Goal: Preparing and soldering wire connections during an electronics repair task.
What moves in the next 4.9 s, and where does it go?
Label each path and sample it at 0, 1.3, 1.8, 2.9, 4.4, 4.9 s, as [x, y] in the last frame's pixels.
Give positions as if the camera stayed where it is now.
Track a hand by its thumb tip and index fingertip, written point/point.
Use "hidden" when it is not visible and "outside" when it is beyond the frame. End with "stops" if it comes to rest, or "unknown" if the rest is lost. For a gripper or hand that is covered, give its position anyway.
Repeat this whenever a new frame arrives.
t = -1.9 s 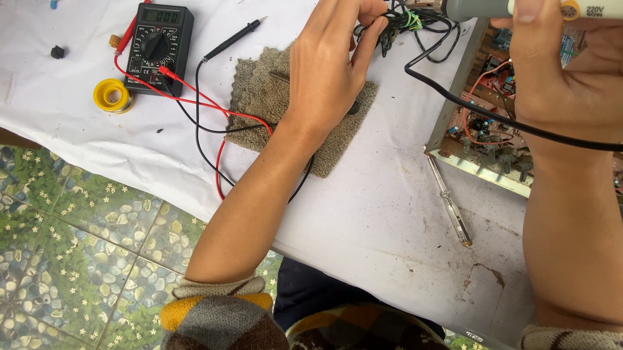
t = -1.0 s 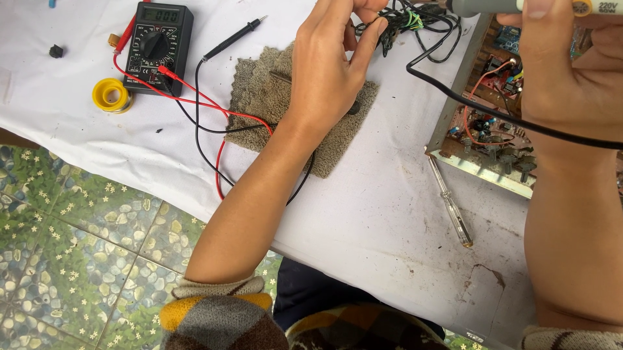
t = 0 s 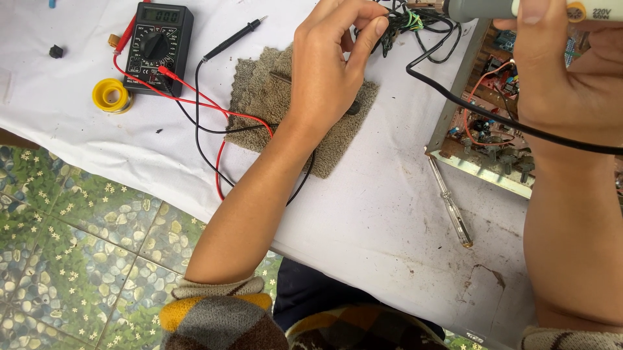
left hand: [379, 20]/[385, 24] [380, 28]/[381, 32] [377, 27]/[382, 26] [377, 17]/[373, 35] [382, 23]/[382, 30] [383, 22]/[383, 30]
right hand: outside outside outside/[528, 2] outside outside/[532, 4] outside/[531, 9]

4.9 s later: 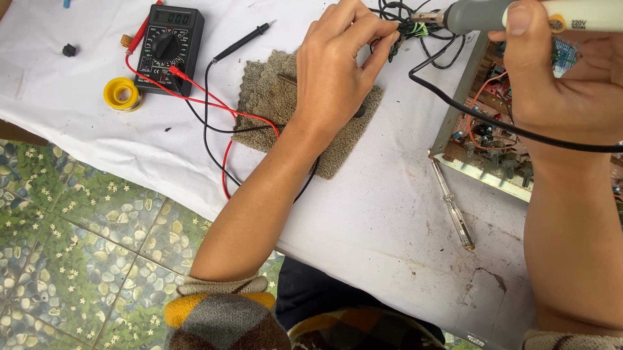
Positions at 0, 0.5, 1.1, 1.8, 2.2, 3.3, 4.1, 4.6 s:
soldering iron with grey and white handle: [501, 16] outside [563, 3] outside outside outside outside outside
left hand: [388, 28]/[388, 35] [396, 26]/[400, 28] [396, 26]/[397, 32] outside outside outside outside outside
right hand: [520, 4]/[531, 19] [539, 6]/outside [526, 8]/outside outside outside outside outside [397, 56]/[380, 55]

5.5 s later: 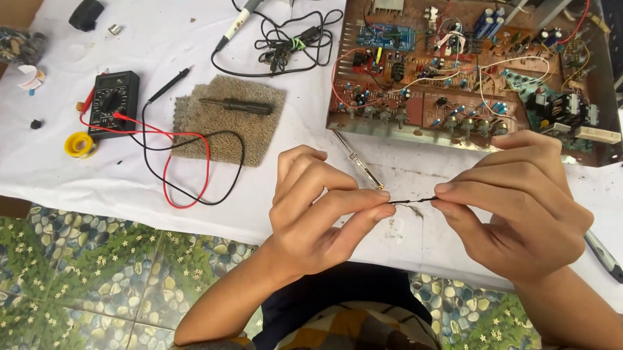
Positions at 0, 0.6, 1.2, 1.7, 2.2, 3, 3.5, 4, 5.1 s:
short thin black wire: [413, 201] [433, 214] [427, 212] [419, 220] [414, 203] [388, 195] [385, 193] [394, 202] hidden
left hand: [389, 205]/[383, 196] [413, 216]/[413, 210] [406, 213]/[404, 207] [397, 218]/[391, 214] [390, 206]/[379, 202] [368, 197]/[365, 196] [362, 196]/[359, 197] [367, 207]/[361, 207] [335, 260]/[317, 284]
right hand: [438, 196]/[446, 195] [460, 210]/[463, 206] [446, 213]/[448, 211] [449, 215]/[448, 212] [434, 201]/[437, 200] [414, 187]/[414, 189] [411, 186]/[411, 187] [428, 194]/[427, 197] [392, 256]/[414, 281]

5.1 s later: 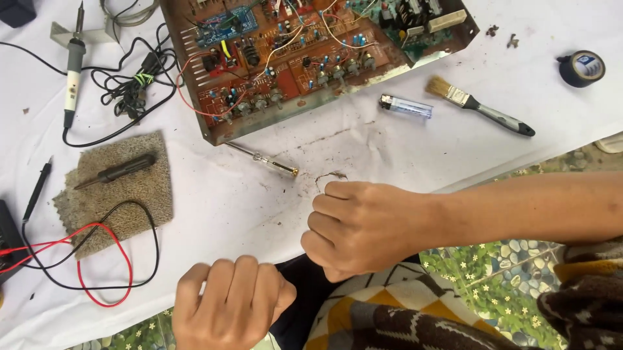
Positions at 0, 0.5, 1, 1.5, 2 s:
left hand: [258, 276]/[258, 305] [303, 315]/[291, 333] [312, 311]/[304, 331] [271, 261]/[263, 282] [250, 260]/[245, 278]
right hand: [319, 234]/[349, 244] [352, 287]/[382, 273] [359, 298]/[391, 276] [322, 229]/[339, 216] [301, 215]/[324, 215]

